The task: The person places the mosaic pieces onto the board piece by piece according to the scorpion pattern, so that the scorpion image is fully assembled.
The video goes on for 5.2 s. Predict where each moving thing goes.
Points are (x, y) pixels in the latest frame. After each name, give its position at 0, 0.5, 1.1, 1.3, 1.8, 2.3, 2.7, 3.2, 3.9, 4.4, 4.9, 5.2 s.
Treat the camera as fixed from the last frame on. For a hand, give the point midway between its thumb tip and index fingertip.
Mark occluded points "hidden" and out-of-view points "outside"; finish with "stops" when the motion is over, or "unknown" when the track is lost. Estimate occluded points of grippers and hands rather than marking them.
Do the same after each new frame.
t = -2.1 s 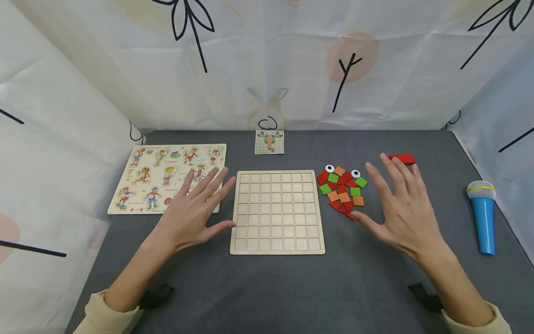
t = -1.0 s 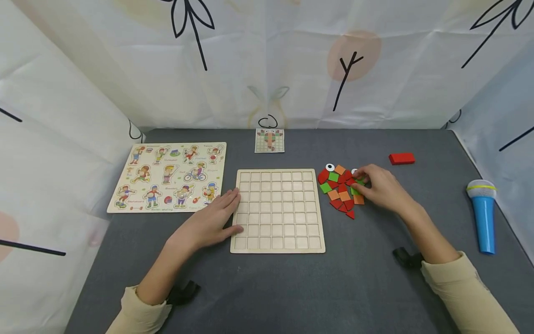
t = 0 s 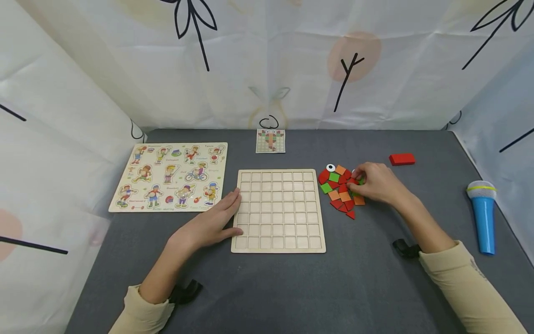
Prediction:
red quarter-circle tile: (351, 181) (330, 184) (311, 184) stops
green square tile: (326, 187) (326, 187) (326, 187) (326, 187) (326, 187) (326, 187) (326, 187) (318, 186) (298, 186) stops
right hand: (351, 183) (330, 188) (308, 188) (306, 187) (314, 187) (326, 191) (325, 191) (316, 190) (297, 188) (297, 189) (308, 184) (320, 178)

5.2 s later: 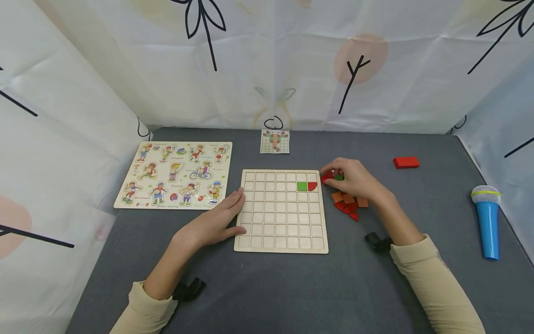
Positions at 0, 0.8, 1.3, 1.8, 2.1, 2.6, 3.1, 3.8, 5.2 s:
red quarter-circle tile: hidden (330, 174) (328, 171) (315, 174) (307, 174) (302, 175) stops
right hand: (324, 179) (329, 177) (328, 175) (315, 176) (307, 175) (300, 174) (300, 177) (300, 178) (339, 171)

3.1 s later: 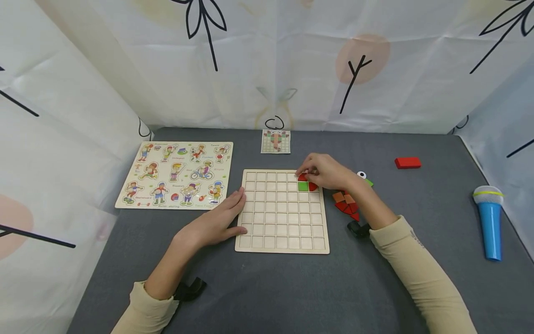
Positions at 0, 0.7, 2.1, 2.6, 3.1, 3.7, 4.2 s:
round eye tile: (336, 168) (336, 168) (336, 168) (336, 167) (328, 166) (299, 174) (293, 176)
right hand: (301, 177) (301, 178) (340, 171) (334, 171) (326, 168) (296, 176) (288, 177)

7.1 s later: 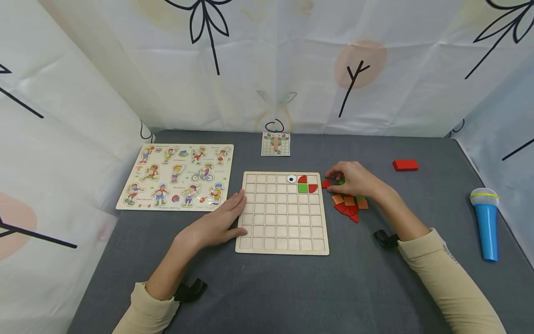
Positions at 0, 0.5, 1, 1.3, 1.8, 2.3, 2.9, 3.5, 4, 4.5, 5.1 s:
red quarter-circle tile: (325, 185) (327, 183) (306, 184) (296, 186) (292, 186) stops
orange square tile: (344, 174) (344, 174) (344, 174) (344, 174) (344, 174) (344, 174) (345, 174) (345, 173) (344, 173) (327, 176) (295, 187)
right hand: (327, 185) (326, 186) (307, 188) (295, 190) (291, 191) (292, 189) (318, 182) (346, 175) (345, 174) (328, 178) (295, 189)

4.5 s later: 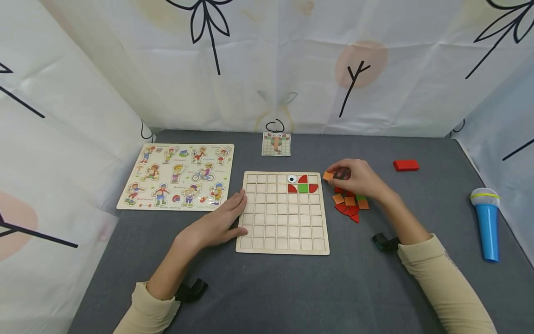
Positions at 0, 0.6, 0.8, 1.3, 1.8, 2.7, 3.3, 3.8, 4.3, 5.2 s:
orange square tile: (328, 176) (295, 187) (287, 188) (282, 188) stops
red quarter-circle tile: (357, 179) (357, 179) (357, 179) (357, 179) (357, 179) (356, 178) (356, 178) (354, 175) (318, 176) (272, 187)
right hand: (329, 178) (296, 189) (287, 190) (280, 190) (280, 191) (335, 184) (356, 179) (354, 177) (320, 180) (271, 189)

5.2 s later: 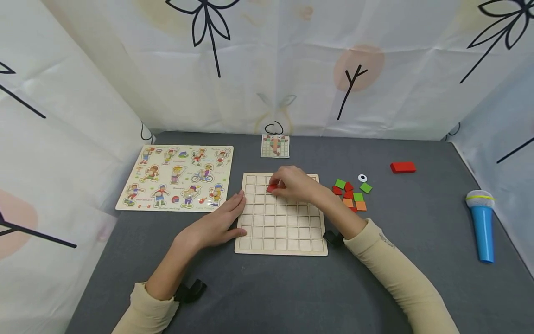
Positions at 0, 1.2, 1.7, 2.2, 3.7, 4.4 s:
green square tile: (340, 184) (340, 184) (340, 184) (340, 184) (278, 187) (260, 189)
right hand: (269, 190) (274, 191) (301, 191) (333, 184) (275, 189) (257, 192)

